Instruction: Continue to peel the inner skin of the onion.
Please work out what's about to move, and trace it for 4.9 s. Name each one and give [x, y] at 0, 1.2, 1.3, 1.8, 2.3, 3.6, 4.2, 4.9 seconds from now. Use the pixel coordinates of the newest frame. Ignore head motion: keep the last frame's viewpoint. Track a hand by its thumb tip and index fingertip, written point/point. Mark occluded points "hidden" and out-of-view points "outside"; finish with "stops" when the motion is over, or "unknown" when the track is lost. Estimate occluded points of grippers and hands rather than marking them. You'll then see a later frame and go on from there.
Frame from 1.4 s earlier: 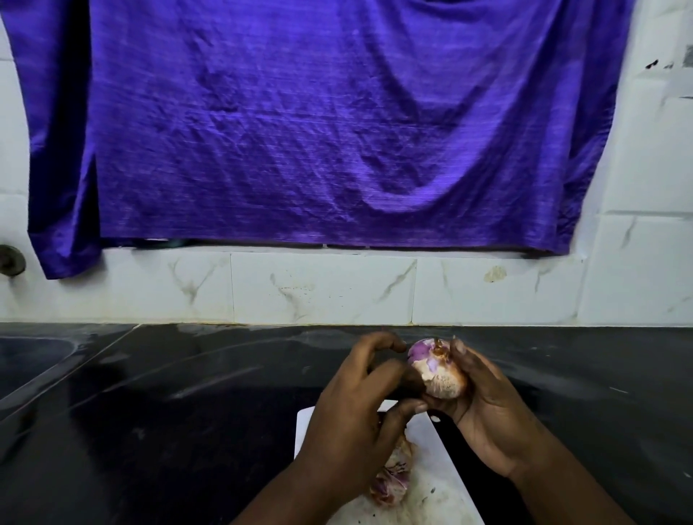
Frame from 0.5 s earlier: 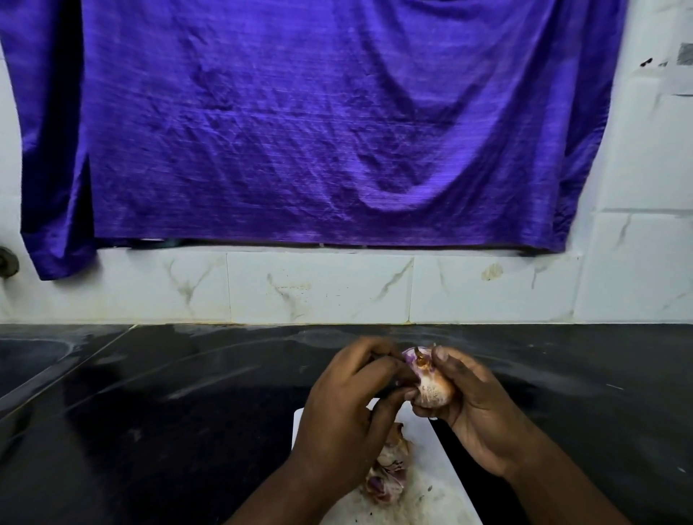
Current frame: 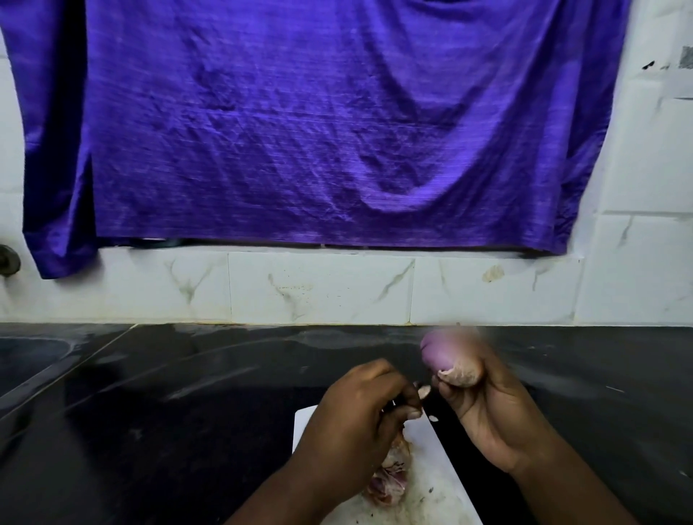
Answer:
red onion: [452, 358] [418, 373] [418, 374] [407, 373] [404, 359] [412, 370] [413, 367] [416, 363]
left hand: [416, 403]/[417, 410] [388, 362]/[399, 347] [386, 360]/[399, 347] [438, 420]/[385, 326] [388, 382]/[374, 322] [404, 382]/[398, 374] [370, 364]/[376, 344] [364, 347]/[362, 361]
right hand: [470, 339]/[437, 337] [433, 353]/[404, 351] [435, 347]/[402, 350] [417, 369]/[411, 352] [422, 362]/[417, 345] [412, 376]/[404, 345] [425, 366]/[407, 343] [433, 361]/[407, 344]

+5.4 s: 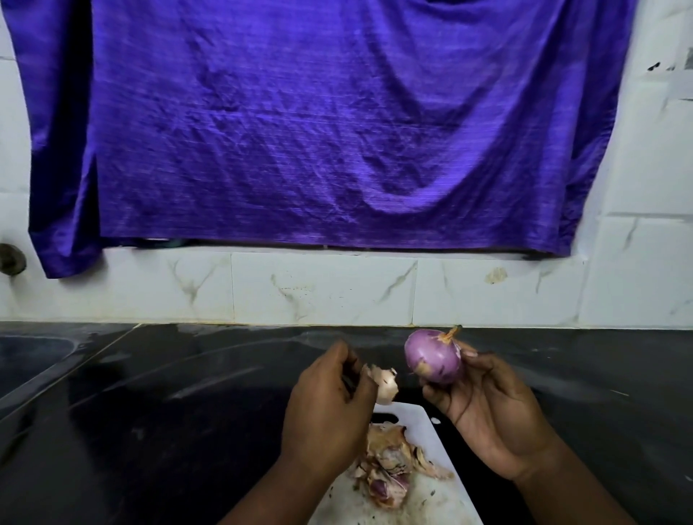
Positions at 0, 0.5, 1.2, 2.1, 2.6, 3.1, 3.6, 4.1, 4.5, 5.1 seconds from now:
red onion: [434, 356] [416, 365] [419, 369] [419, 391] [417, 395] [423, 395] [427, 388] [420, 394] [424, 397] [429, 383]
left hand: [369, 368]/[359, 381] [397, 364]/[393, 350] [399, 367]/[398, 366] [404, 388]/[398, 387] [389, 394]/[387, 392] [404, 390]/[397, 389] [416, 381]/[405, 384] [398, 390]/[402, 389] [370, 372]/[387, 381] [403, 375]/[400, 390]
right hand: [462, 361]/[427, 344] [426, 369]/[413, 343] [422, 374]/[407, 347] [416, 373]/[414, 389] [411, 376]/[414, 389] [411, 383]/[414, 388] [419, 373]/[420, 383] [413, 377]/[420, 393] [415, 381]/[420, 393] [432, 367]/[411, 367]

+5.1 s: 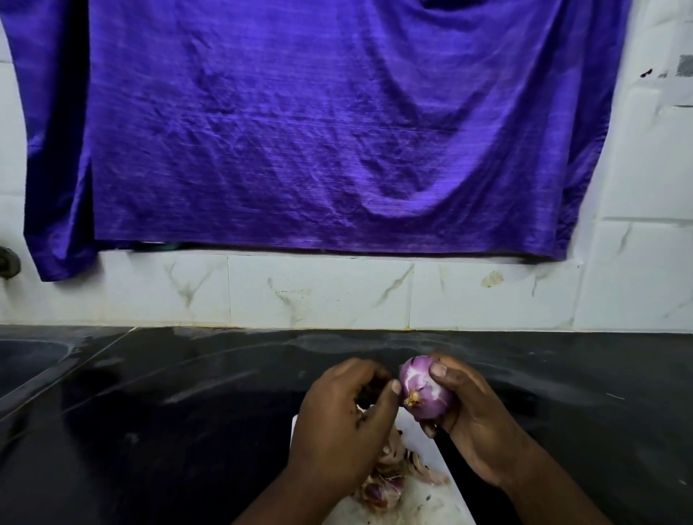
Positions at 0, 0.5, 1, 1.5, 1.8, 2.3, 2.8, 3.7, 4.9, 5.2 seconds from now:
red onion: [424, 388] [419, 388] [417, 387] [415, 386] [415, 383] [416, 384] [461, 370] [437, 403] [434, 389] [431, 397]
left hand: [399, 379]/[395, 394] [398, 394]/[390, 406] [392, 389]/[391, 405] [390, 384]/[387, 397] [390, 378]/[386, 401] [391, 376]/[386, 403] [352, 352]/[347, 376] [437, 428]/[429, 375] [432, 409]/[416, 378] [418, 420]/[412, 393]
right hand: [427, 371]/[407, 372] [416, 380]/[409, 374] [413, 383]/[408, 371] [412, 382]/[411, 370] [412, 376]/[409, 368] [418, 378]/[407, 369] [486, 374]/[432, 367] [427, 356]/[397, 391] [431, 355]/[394, 380] [423, 370]/[397, 396]

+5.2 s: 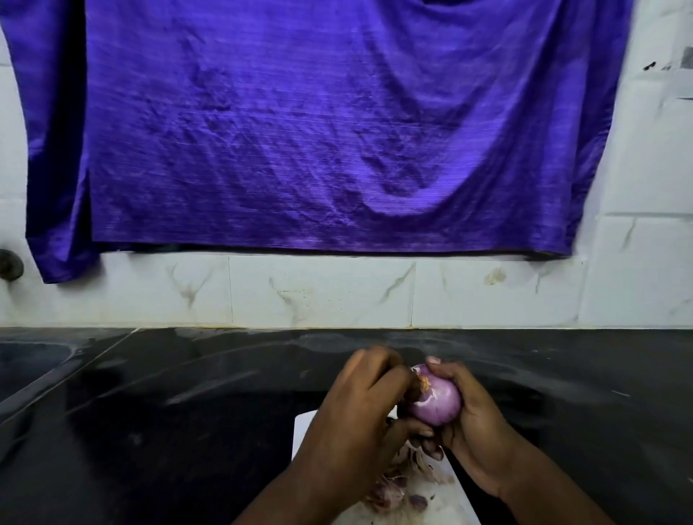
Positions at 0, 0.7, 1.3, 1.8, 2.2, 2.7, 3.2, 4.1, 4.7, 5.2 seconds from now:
red onion: [434, 396] [436, 380] [426, 377] [422, 376] [423, 382] [427, 375] [427, 382] [430, 393] [429, 389] [432, 384]
left hand: [421, 419]/[415, 392] [436, 415]/[421, 364] [426, 404]/[411, 367] [426, 402]/[407, 377] [428, 403]/[405, 387] [423, 399]/[413, 366] [432, 409]/[412, 381] [437, 413]/[416, 388] [430, 412]/[416, 384] [384, 405]/[390, 405]
right hand: [425, 368]/[400, 395] [435, 344]/[391, 372] [426, 348]/[389, 363] [431, 346]/[384, 363] [425, 351]/[383, 362] [435, 342]/[384, 359] [424, 350]/[387, 372] [420, 362]/[399, 372] [423, 357]/[398, 376] [426, 362]/[406, 373]

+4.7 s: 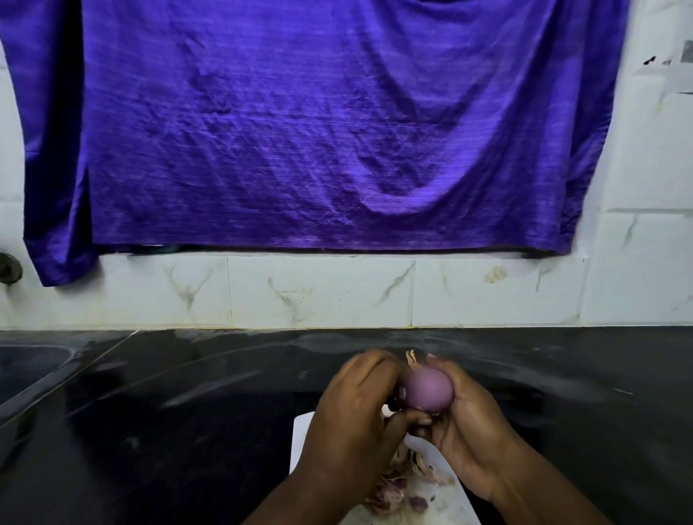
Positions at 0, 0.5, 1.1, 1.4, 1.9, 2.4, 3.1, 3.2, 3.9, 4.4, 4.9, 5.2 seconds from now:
red onion: [428, 389] [431, 383] [435, 385] [430, 394] [437, 390] [425, 390] [415, 380] [421, 377] [450, 365] [407, 375] [419, 388] [420, 390]
left hand: [429, 412]/[414, 383] [381, 405]/[388, 405] [429, 411]/[430, 363] [435, 414]/[418, 383] [422, 399]/[412, 400] [432, 410]/[423, 375] [417, 393]/[403, 375] [422, 398]/[413, 377] [409, 417]/[417, 403] [425, 400]/[403, 348] [440, 412]/[412, 378] [439, 416]/[412, 383]
right hand: [422, 356]/[396, 376] [425, 362]/[405, 373] [444, 338]/[388, 372] [428, 339]/[390, 391] [426, 363]/[402, 379] [434, 345]/[384, 376] [418, 353]/[380, 371] [424, 348]/[383, 365] [486, 332]/[426, 349] [420, 356]/[387, 357] [440, 342]/[403, 361] [430, 347]/[400, 362]

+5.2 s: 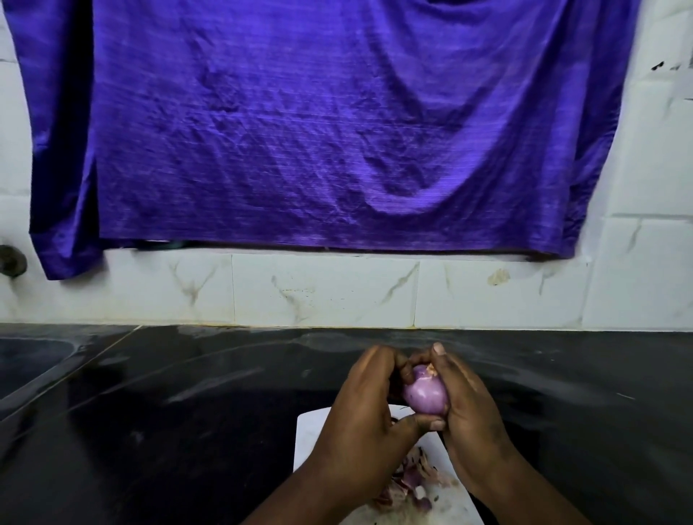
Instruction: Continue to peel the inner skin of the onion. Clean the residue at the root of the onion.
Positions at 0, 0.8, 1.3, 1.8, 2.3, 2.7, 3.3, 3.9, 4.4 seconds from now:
red onion: [427, 391] [419, 390] [415, 400] [422, 401] [438, 384] [436, 382] [441, 376] [406, 378] [425, 401]
left hand: [445, 416]/[419, 383] [434, 410]/[428, 336] [428, 417]/[417, 321] [435, 411]/[424, 325] [429, 393]/[424, 308] [422, 401]/[414, 315] [420, 405]/[415, 338] [411, 398]/[407, 321] [431, 427]/[410, 326]
right hand: [437, 348]/[406, 362] [430, 345]/[405, 348] [416, 356]/[403, 378] [417, 363]/[405, 374] [446, 351]/[434, 368] [436, 342]/[399, 370] [448, 341]/[415, 368] [419, 357]/[401, 360] [442, 344]/[399, 368]

